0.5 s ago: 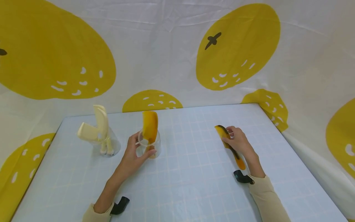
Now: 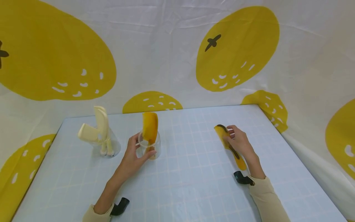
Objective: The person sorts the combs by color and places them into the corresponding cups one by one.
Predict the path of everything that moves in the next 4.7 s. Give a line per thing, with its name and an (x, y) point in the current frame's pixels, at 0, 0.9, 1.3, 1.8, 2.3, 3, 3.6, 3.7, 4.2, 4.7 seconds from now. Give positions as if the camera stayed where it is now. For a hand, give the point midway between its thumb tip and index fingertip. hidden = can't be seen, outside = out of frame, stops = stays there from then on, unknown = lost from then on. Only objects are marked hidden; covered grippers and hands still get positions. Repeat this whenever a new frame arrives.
yellow comb with black stripe: (229, 146) (222, 137) (218, 134) (211, 130) (204, 119) (186, 112) (161, 122) (159, 124) (150, 133) (152, 134)
right hand: (226, 133) (224, 127) (222, 126) (218, 124) (214, 117) (198, 110) (171, 119) (168, 121) (156, 131) (155, 133)

